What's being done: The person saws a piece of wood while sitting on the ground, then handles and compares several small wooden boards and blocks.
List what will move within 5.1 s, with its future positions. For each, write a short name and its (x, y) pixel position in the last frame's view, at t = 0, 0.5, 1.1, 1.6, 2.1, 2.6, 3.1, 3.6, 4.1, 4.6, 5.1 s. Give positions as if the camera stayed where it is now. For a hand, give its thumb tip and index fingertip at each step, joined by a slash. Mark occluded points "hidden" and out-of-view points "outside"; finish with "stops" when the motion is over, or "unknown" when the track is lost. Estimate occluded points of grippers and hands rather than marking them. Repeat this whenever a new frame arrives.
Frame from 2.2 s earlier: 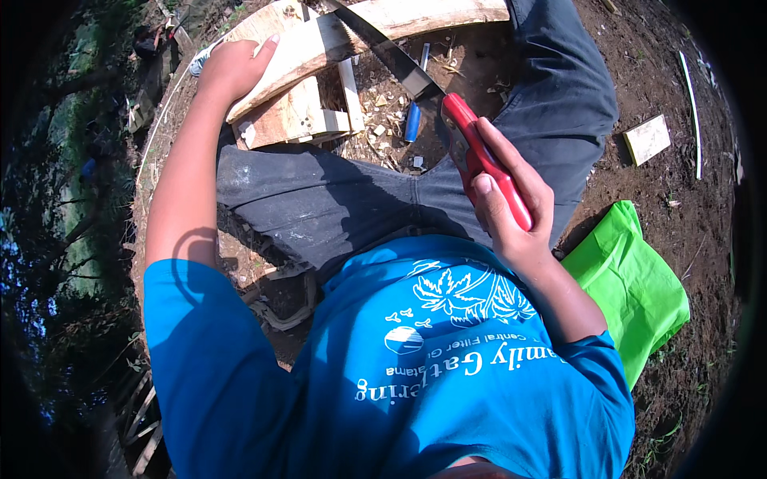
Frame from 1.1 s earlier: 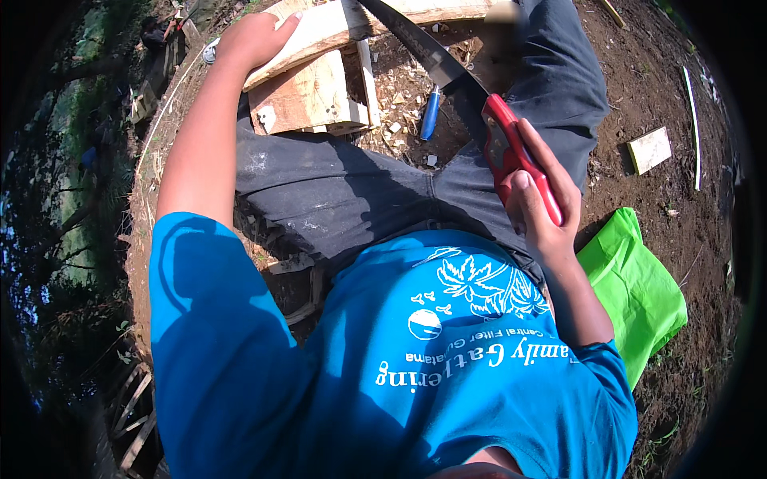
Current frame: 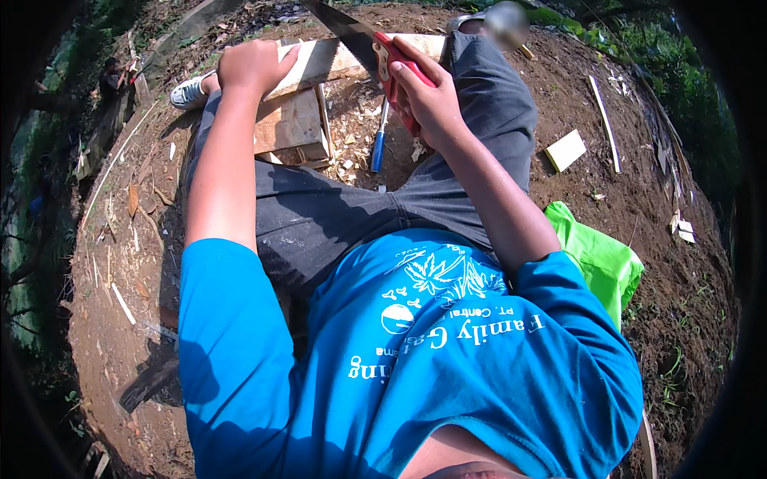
hand saw with red handle: (372, 53) (386, 60) (436, 88) (443, 103) (453, 121) (435, 76) (419, 71) (412, 74) (446, 125) (457, 122) (393, 55)
long wooden plank: (354, 56) (360, 59) (373, 62) (367, 62) (365, 61) (354, 63) (354, 64) (343, 68) (350, 71) (359, 62) (362, 64)
left hand: (298, 49)/(267, 61) (305, 80)/(277, 60) (304, 90)/(273, 73) (305, 89)/(272, 75) (305, 89)/(269, 75) (304, 88)/(270, 66) (306, 87)/(271, 68) (302, 85)/(272, 63) (306, 90)/(272, 72) (302, 87)/(270, 70) (305, 89)/(275, 74)
right hand: (394, 67)/(393, 45) (415, 90)/(413, 59) (482, 135)/(472, 102) (487, 153)/(478, 119) (498, 174)/(487, 138) (468, 114)/(460, 85) (451, 119)/(445, 89) (424, 100)/(417, 64) (491, 176)/(480, 142) (512, 185)/(499, 147) (409, 55)/(401, 31)

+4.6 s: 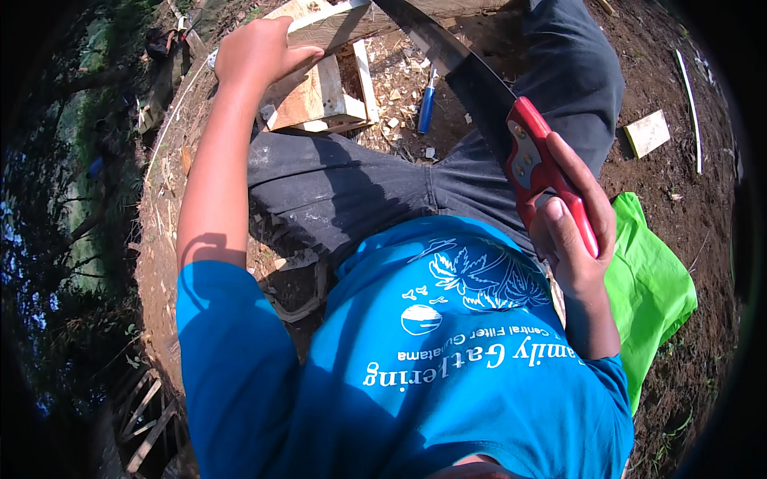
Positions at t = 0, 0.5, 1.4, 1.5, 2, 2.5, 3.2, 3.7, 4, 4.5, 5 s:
hand saw with red handle: (489, 102) (401, 11) (405, 35) (404, 35) (414, 30) (420, 27) (388, 5) outside (386, 6) outside hidden
left hand: (318, 52)/(280, 38) (321, 54)/(284, 44) (320, 58)/(287, 46) (317, 54)/(289, 42) (300, 51)/(273, 38) (324, 58)/(300, 45) (315, 59)/(293, 46) (318, 59)/(297, 47) (325, 52)/(297, 37) (316, 54)/(305, 46) (325, 55)/(292, 43)
right hand: (553, 202)/(548, 140) (421, 9)/outside (422, 41)/(412, 0) (422, 63)/(420, 23) (456, 63)/(450, 29) (483, 60)/(481, 30) (428, 9)/outside (428, 5)/outside (422, 48)/(433, 9) outside unknown

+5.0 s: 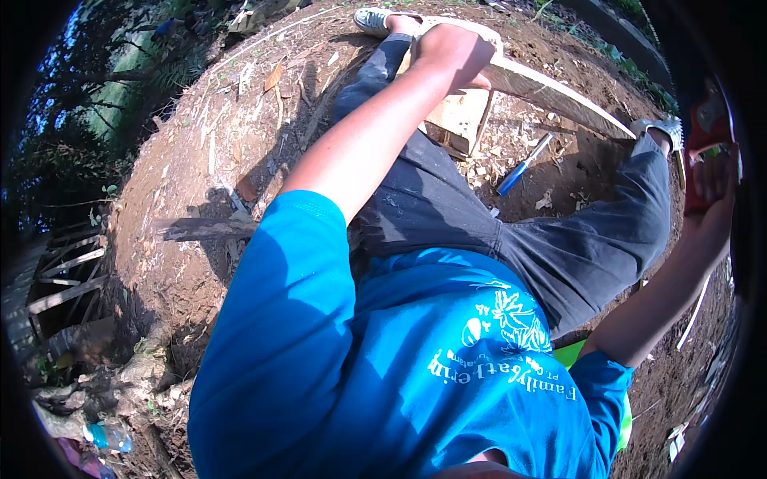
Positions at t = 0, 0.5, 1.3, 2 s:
hand saw with red handle: (695, 90) (583, 143) (581, 194) (551, 72)
left hand: (481, 87)/(462, 59) (480, 85)/(456, 55) (473, 84)/(448, 56) (458, 75)/(448, 45)
right hand: (716, 150)/(711, 123) (593, 194)/(603, 167) (591, 250)/(603, 219) (514, 137)/(556, 113)

